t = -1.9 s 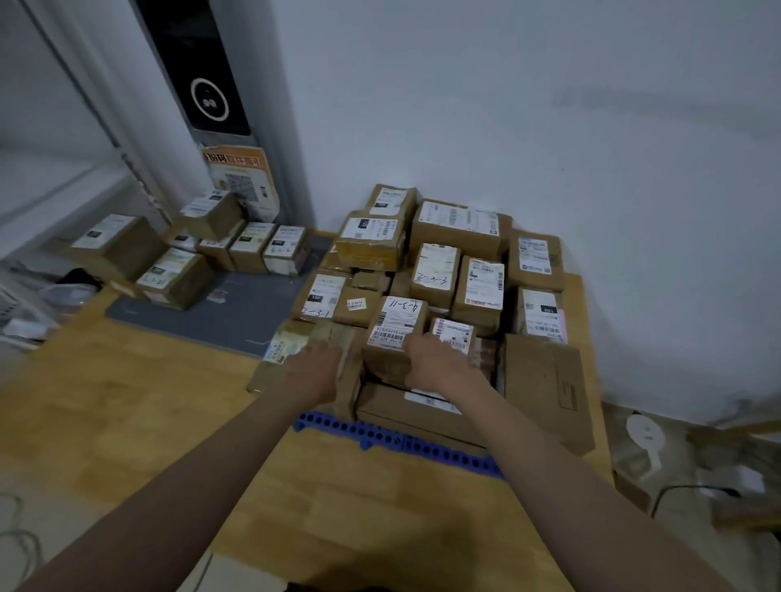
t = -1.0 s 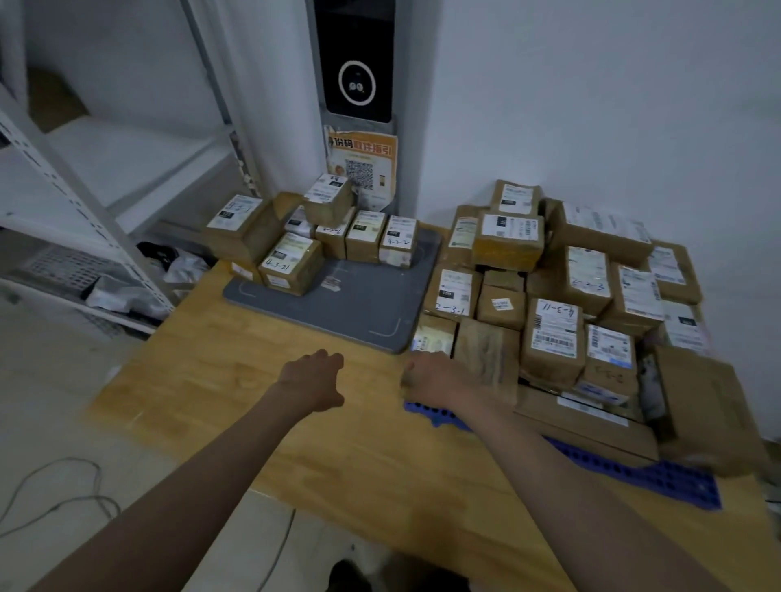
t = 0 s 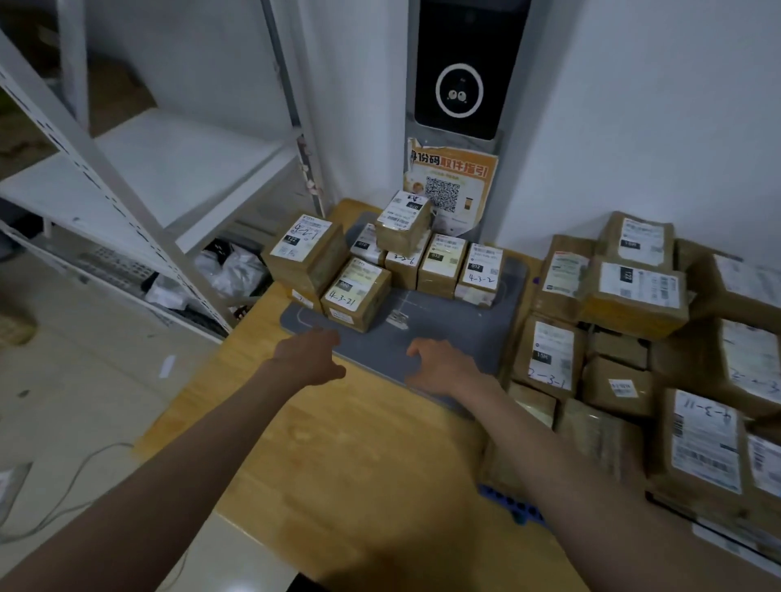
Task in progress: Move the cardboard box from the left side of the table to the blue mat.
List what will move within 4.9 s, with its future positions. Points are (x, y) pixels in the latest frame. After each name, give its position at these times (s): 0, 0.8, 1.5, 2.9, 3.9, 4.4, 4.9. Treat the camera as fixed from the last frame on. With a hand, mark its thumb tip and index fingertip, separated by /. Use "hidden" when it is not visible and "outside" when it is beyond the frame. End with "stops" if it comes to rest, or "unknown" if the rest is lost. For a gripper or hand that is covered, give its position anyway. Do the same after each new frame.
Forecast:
cardboard box marked 4-2-1: (307, 250) (306, 247) (303, 239) (555, 443) outside outside outside
left hand: (345, 365)/(338, 334) (274, 279)/(259, 234) (286, 276)/(268, 249) (534, 515)/(533, 436) outside outside outside
right hand: (405, 376)/(406, 348) (297, 273)/(311, 265) (292, 261)/(318, 237) (570, 534)/(600, 472) outside outside outside

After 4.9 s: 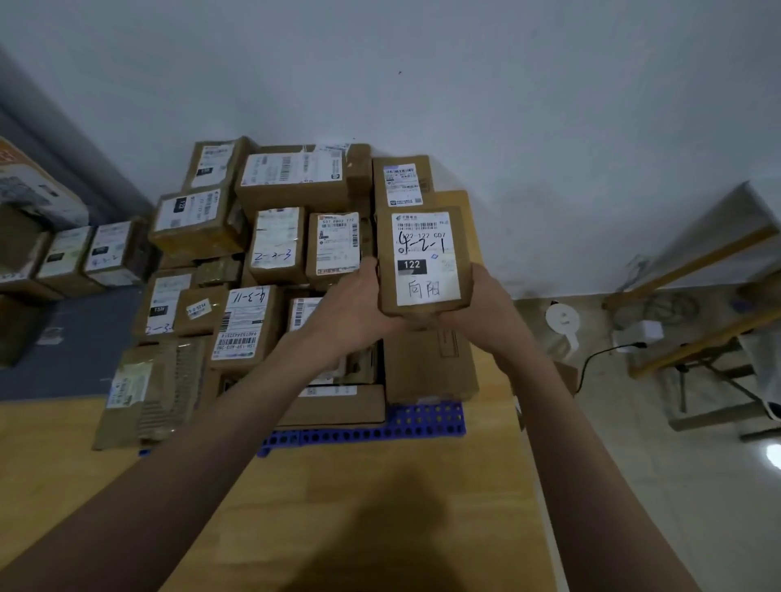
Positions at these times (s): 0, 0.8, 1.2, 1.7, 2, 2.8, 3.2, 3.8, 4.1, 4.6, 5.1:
cardboard box marked 4-2-1: (423, 260) (399, 221) (402, 220) stops
left hand: (421, 316)/(399, 275) (389, 258)/(364, 212) (378, 266)/(354, 214) (361, 299)/(348, 270) (341, 317)/(323, 293) (45, 443)/(45, 395) outside outside outside outside outside
right hand: (430, 309)/(451, 271) (399, 250)/(423, 219) (411, 259)/(423, 226) (407, 280)/(419, 244) (386, 296)/(391, 261) (131, 400)/(126, 361) (18, 451)/(24, 406) outside outside outside outside

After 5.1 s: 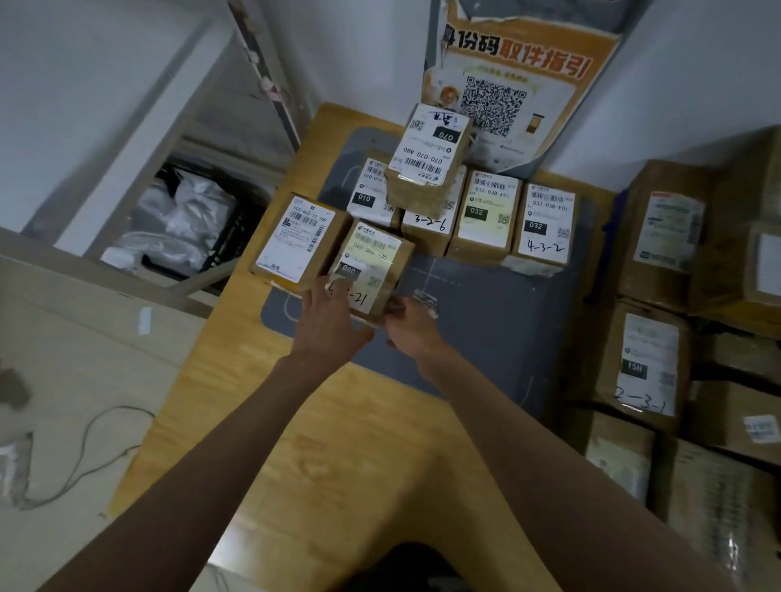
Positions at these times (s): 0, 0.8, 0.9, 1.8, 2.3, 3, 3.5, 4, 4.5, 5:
cardboard box marked 4-3-21: (369, 270) (429, 342) (434, 350) (631, 409) outside outside outside stops
left hand: (368, 329)/(348, 282) (412, 410)/(402, 348) (415, 422)/(403, 355) (618, 516)/(609, 411) outside outside outside (607, 536)/(595, 433) (434, 448)/(419, 370) (310, 343)/(299, 296)
right hand: (378, 310)/(377, 305) (449, 412)/(458, 371) (456, 426)/(463, 387) (661, 539)/(685, 482) outside outside outside outside/(755, 509) (591, 466)/(557, 421) (397, 370)/(391, 342)

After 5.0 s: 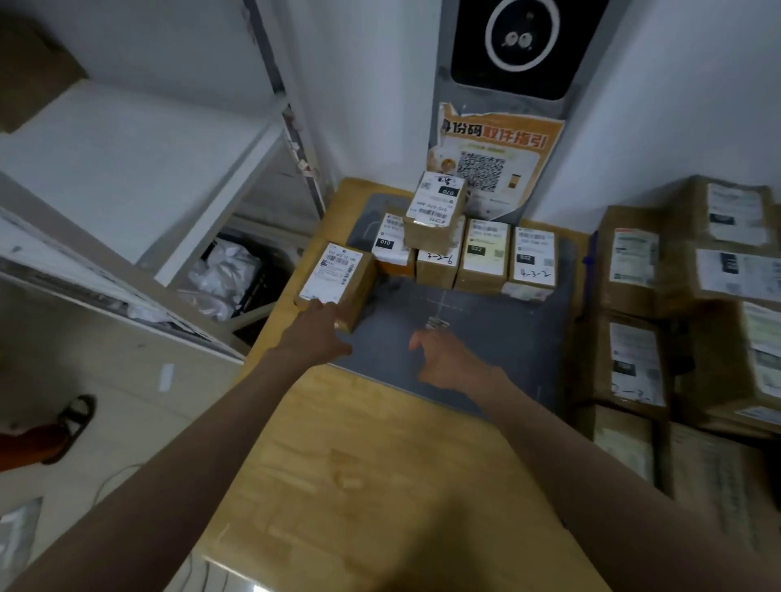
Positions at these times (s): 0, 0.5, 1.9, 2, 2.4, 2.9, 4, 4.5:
cardboard box with yellow tape: (338, 282) (350, 295) (462, 328) (488, 330) (618, 402) (736, 530) outside outside
left hand: (350, 350)/(339, 315) (346, 337)/(340, 304) (441, 368)/(425, 313) (468, 375)/(451, 307) (590, 449)/(582, 355) outside/(717, 503) outside outside
right hand: (423, 370)/(416, 349) (346, 327)/(360, 303) (486, 361)/(522, 312) (519, 370)/(563, 317) (667, 493)/(731, 428) outside outside outside

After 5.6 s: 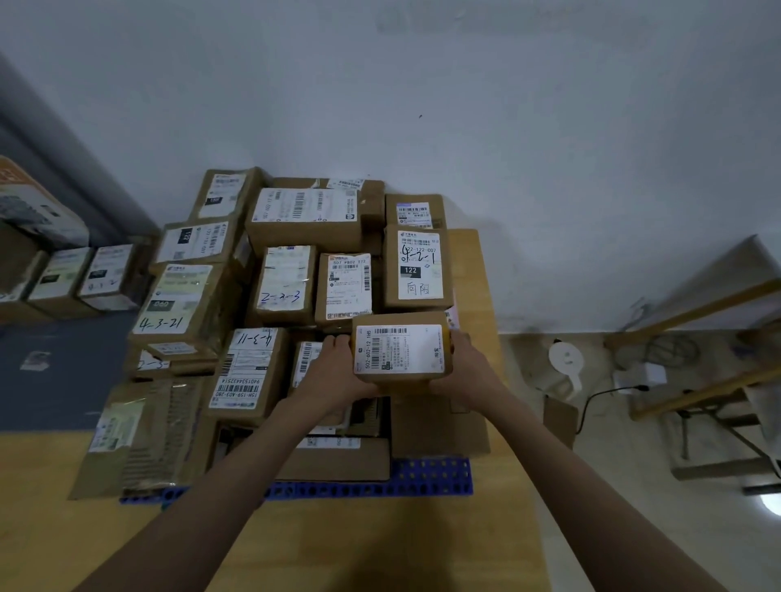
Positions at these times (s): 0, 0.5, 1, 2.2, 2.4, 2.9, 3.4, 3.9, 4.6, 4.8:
small cardboard box labeled 070: (12, 254) (12, 254) (12, 254) (12, 254) (12, 254) (12, 254) (12, 254) (4, 255) outside outside
small cardboard box marked 4-3-2: (115, 276) (115, 276) (115, 276) (115, 276) (115, 276) (115, 276) (115, 276) (117, 271) (115, 283) (99, 275)
left hand: (387, 383)/(356, 337) (370, 402)/(348, 352) (322, 487)/(306, 430) outside outside outside outside outside outside outside
right hand: (420, 383)/(442, 327) (433, 394)/(437, 352) (420, 496)/(427, 474) outside outside outside (15, 366)/(47, 344) (75, 279)/(119, 261) (72, 304)/(114, 270) (47, 297)/(107, 259)

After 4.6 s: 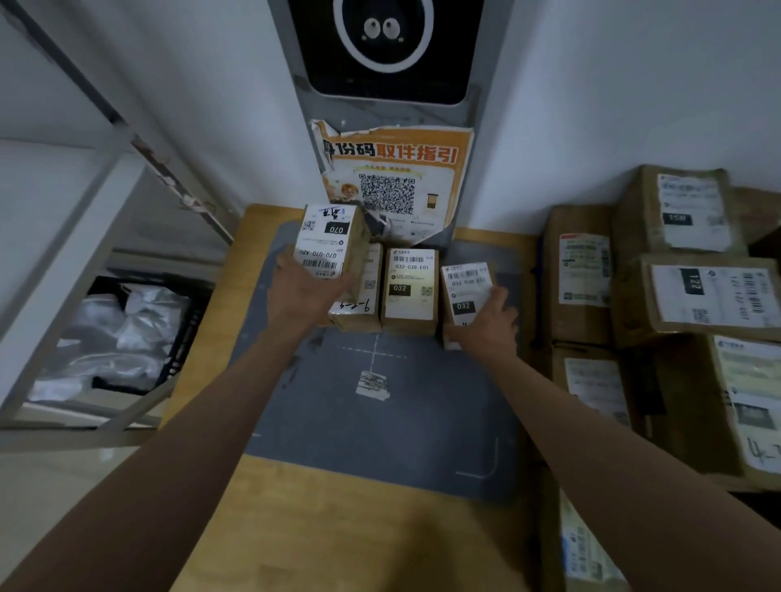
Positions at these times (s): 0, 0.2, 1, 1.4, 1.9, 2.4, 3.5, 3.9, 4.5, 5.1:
small cardboard box labeled 070: (331, 248) (327, 252) (444, 385) (654, 569) outside outside outside outside outside outside
small cardboard box marked 4-3-2: (467, 300) (482, 298) (579, 463) outside outside outside outside outside outside outside
left hand: (353, 275)/(298, 254) (354, 284)/(290, 260) (479, 530)/(383, 398) outside/(574, 573) outside outside outside outside outside outside
right hand: (447, 332)/(491, 291) (454, 331)/(527, 286) outside/(675, 488) outside outside outside outside outside outside outside

